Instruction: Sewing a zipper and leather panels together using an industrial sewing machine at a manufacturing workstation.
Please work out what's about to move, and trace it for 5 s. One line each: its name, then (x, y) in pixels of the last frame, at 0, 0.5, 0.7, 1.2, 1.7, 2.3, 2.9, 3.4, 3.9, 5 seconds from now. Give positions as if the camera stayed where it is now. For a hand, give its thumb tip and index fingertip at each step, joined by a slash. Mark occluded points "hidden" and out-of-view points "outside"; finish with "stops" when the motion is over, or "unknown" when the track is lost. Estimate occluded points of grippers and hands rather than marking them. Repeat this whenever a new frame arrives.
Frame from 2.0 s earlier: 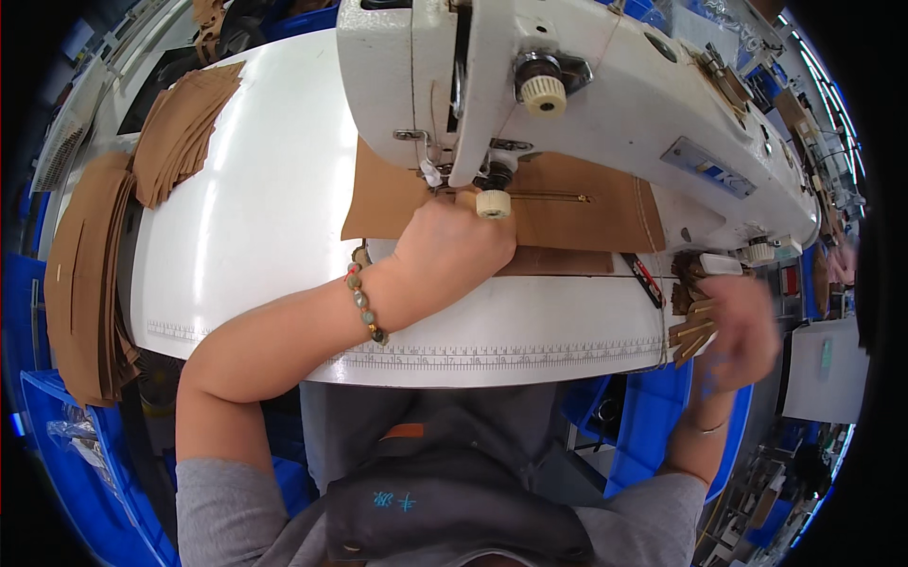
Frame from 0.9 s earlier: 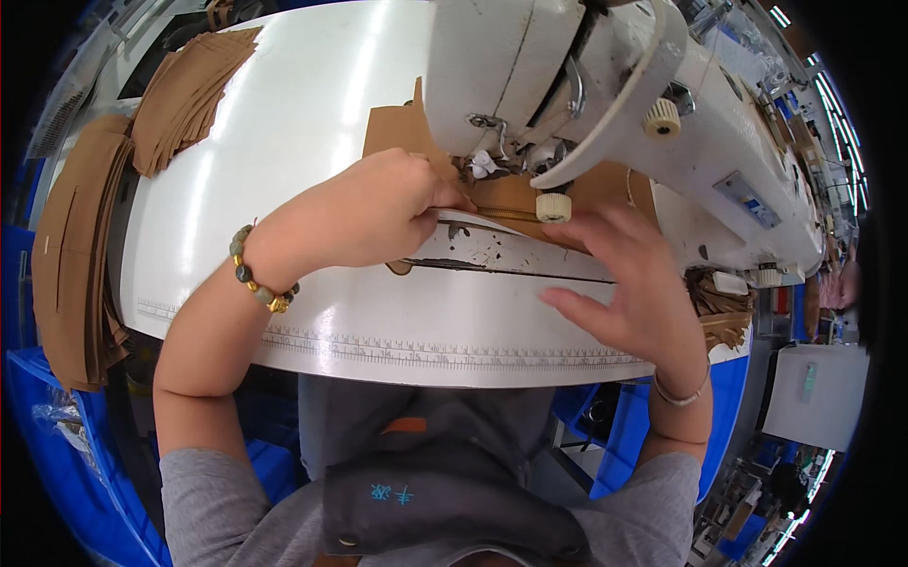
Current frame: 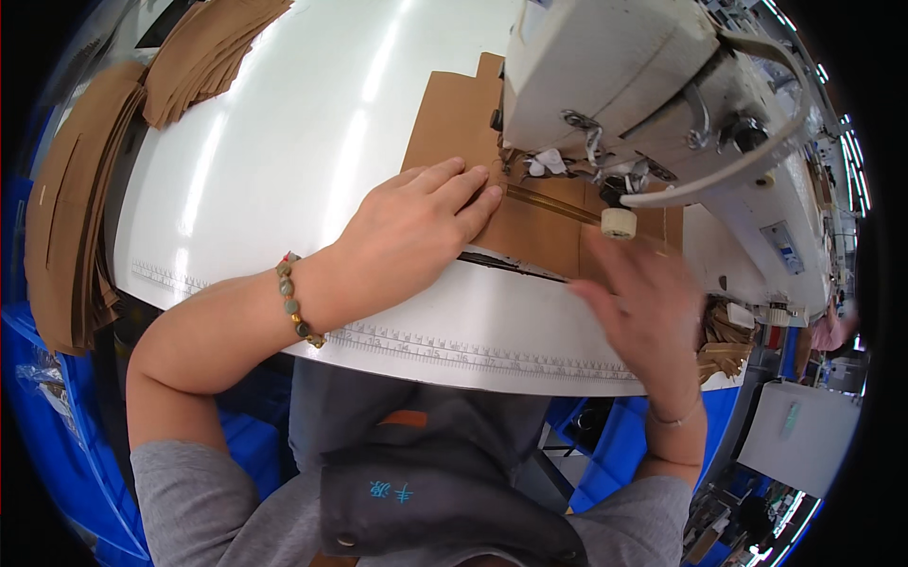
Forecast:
brown leather panel with gold zipper: (550, 210) (562, 206) (561, 207) (562, 204) (562, 203) (562, 210) (566, 206) (580, 210) (581, 205) (586, 202)
left hand: (450, 219)/(493, 184) (471, 219)/(501, 183) (478, 218)/(505, 181) (483, 217)/(505, 188) (483, 218)/(505, 187) (468, 222)/(495, 198) (472, 236)/(485, 199) (469, 235)/(480, 204) (474, 230)/(485, 193) (476, 215)/(487, 188)
right hand: (587, 285)/(605, 242) (831, 287)/(834, 287) (825, 314)/(817, 305) (835, 301)/(829, 298) (827, 305)/(827, 302) (813, 343)/(811, 327) (539, 245)/(562, 197) (498, 245)/(524, 199) (501, 237)/(528, 192) (502, 237)/(525, 196)

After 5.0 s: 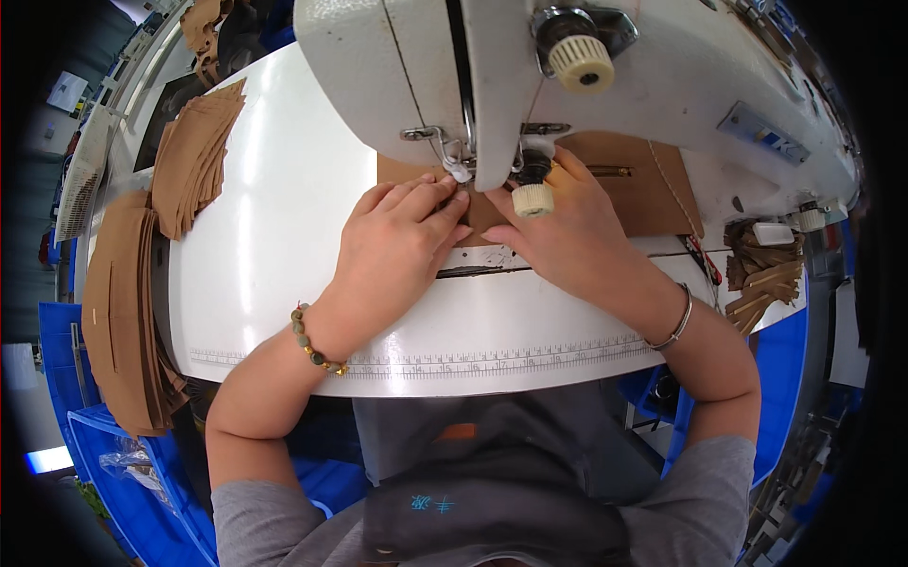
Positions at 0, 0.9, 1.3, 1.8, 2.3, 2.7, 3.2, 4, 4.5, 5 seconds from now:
brown leather panel with gold zipper: (560, 177) (501, 281) (512, 276) (506, 279) (505, 276) (506, 270) (517, 276) (509, 278) (516, 273) (549, 246)
left hand: (458, 230)/(459, 202) (436, 249)/(437, 201) (450, 260)/(442, 207) (452, 266)/(441, 205) (467, 286)/(459, 212) (472, 280)/(463, 204) (472, 270)/(459, 200) (450, 378)/(457, 364) (460, 386)/(467, 366) (488, 380)/(481, 363)
right hand: (492, 241)/(500, 194) (480, 293)/(496, 216) (488, 293)/(494, 215) (488, 308)/(494, 213) (490, 308)/(492, 210) (492, 304)/(489, 201) (500, 401)/(487, 339) (546, 399)/(505, 358) (538, 423)/(521, 370) (678, 319)/(653, 306)

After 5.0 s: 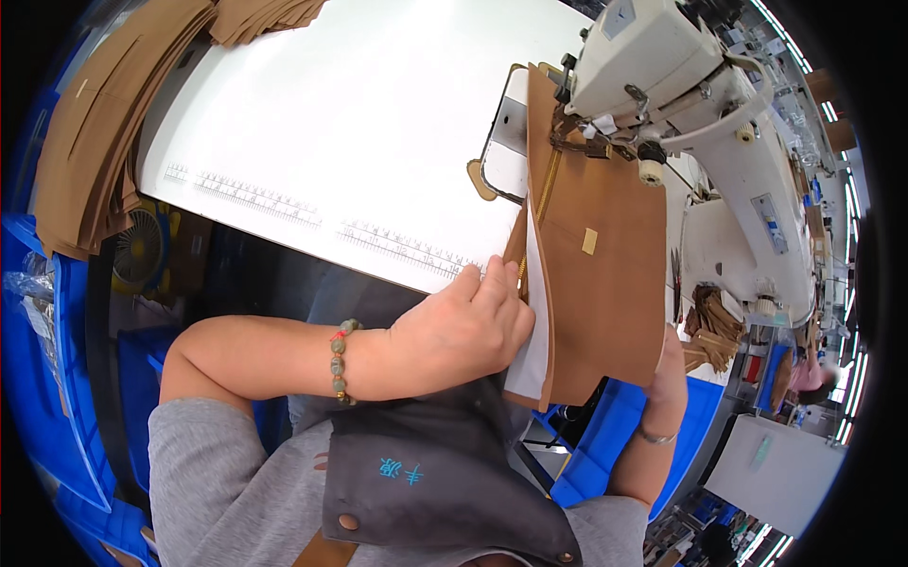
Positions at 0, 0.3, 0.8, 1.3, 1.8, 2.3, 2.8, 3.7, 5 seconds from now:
brown leather panel with gold zipper: (579, 227) (583, 230) (586, 228) (582, 232) (556, 235) (556, 241) (551, 239) (555, 227) (563, 181)
left hand: (491, 315)/(494, 295) (494, 316)/(493, 299) (493, 321)/(492, 299) (494, 324)/(492, 302) (452, 352)/(482, 316) (442, 254)/(478, 217) (471, 309)/(509, 226) (481, 291)/(531, 204) (499, 238)/(526, 173)
right hand: (643, 334)/(625, 316) (600, 345)/(586, 327) (617, 269)/(613, 247) (628, 226)/(629, 205) (492, 342)/(503, 294) (476, 356)/(499, 299) (512, 310)/(547, 239) (512, 308)/(545, 223) (526, 251)/(549, 195)

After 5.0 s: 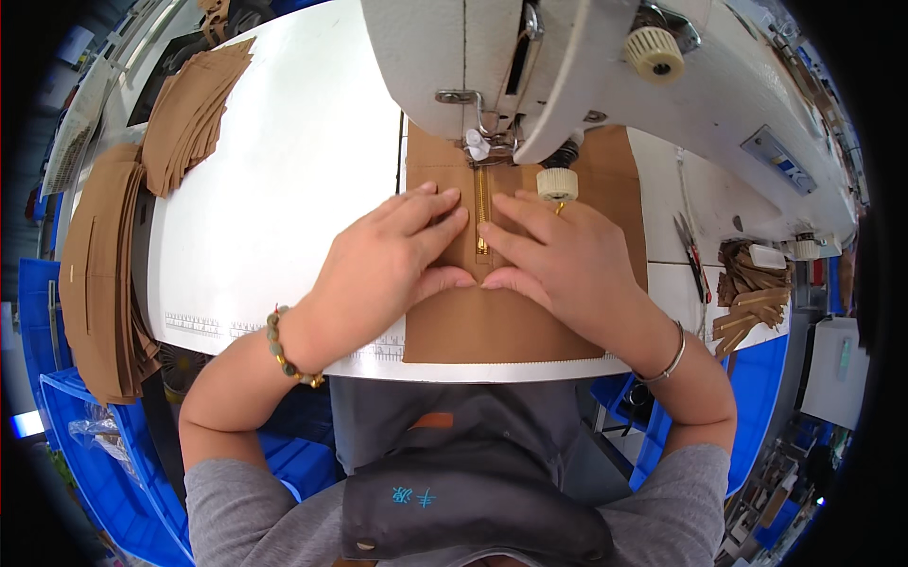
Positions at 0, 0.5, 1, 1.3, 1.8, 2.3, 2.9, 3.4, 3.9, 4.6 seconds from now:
brown leather panel with gold zipper: (508, 198) (509, 197) (514, 185) (513, 174) (514, 184) (509, 168) (511, 167) (509, 164) (517, 182) (517, 180)
left hand: (457, 290)/(461, 209) (461, 307)/(468, 239) (467, 286)/(471, 216) (469, 245)/(470, 181) (472, 258)/(470, 191) (470, 268)/(467, 196) (474, 249)/(474, 176) (472, 241)/(472, 173) (483, 244)/(472, 179) (481, 242)/(476, 174)
right hand: (494, 291)/(495, 222) (497, 290)/(495, 242) (499, 295)/(498, 231) (496, 260)/(500, 204) (501, 250)/(492, 175) (492, 265)/(488, 200) (489, 246)/(493, 195) (487, 238)/(491, 181) unknown

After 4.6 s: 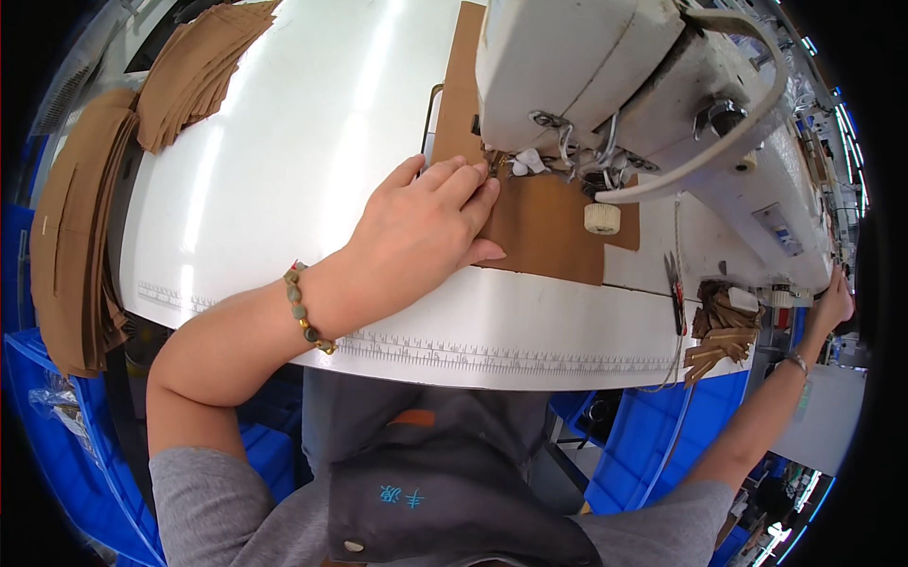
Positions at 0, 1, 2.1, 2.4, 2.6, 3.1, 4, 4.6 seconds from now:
brown leather panel with gold zipper: (532, 196) (532, 195) (540, 237) (542, 235) (548, 235) (550, 234) (551, 226) (550, 221)
left hand: (487, 250)/(493, 183) (490, 248)/(490, 182) (484, 402)/(454, 354) (476, 329)/(475, 288) (474, 287)/(482, 197) (466, 292)/(475, 195) (473, 282)/(481, 186) (473, 273)/(479, 179)
right hand: (834, 268)/(838, 261) (786, 301)/(782, 295) (503, 269)/(516, 216) (516, 276)/(510, 209) (505, 284)/(506, 219) (497, 286)/(508, 211) (501, 272)/(516, 202) (512, 248)/(531, 202)

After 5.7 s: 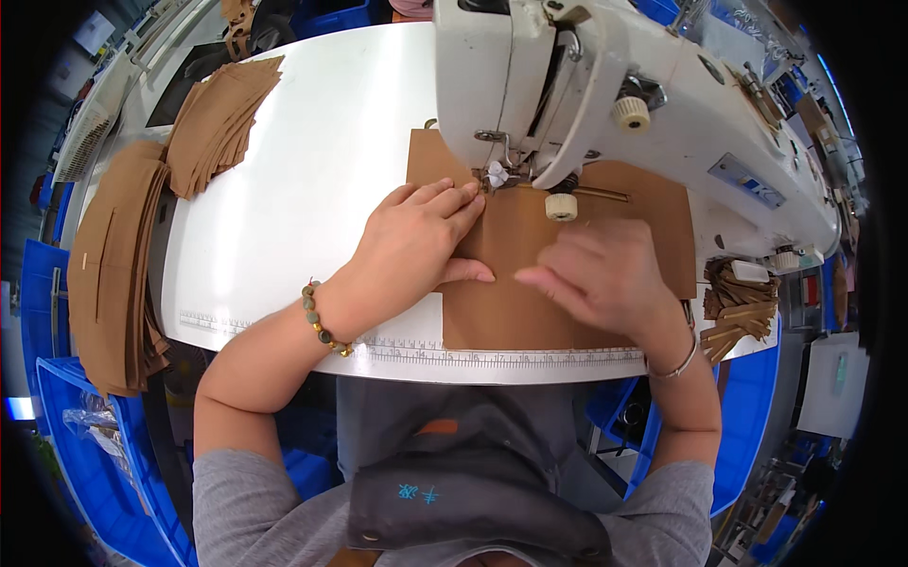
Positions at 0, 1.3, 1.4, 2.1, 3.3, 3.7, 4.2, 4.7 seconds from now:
brown leather panel with gold zipper: (546, 227) (558, 249) (556, 259) (530, 338) (528, 333) (530, 331) (532, 335) (525, 340)
red-handled thread snips: hidden hidden hidden (699, 298) (530, 270) (535, 230) (690, 253) (691, 270)
left hand: (481, 277)/(476, 197) (459, 305)/(471, 239) (458, 320)/(468, 253) (455, 401)/(460, 333) (465, 392)/(464, 334) (467, 395)/(466, 337) (467, 395)/(464, 338) (447, 395)/(435, 328)
right hand: (518, 283)/(547, 269) (434, 364)/(415, 258) (448, 367)/(427, 262) (695, 317)/(700, 308) (550, 279)/(560, 264) (547, 238)/(563, 231) (697, 265)/(703, 252) (532, 284)/(560, 256)

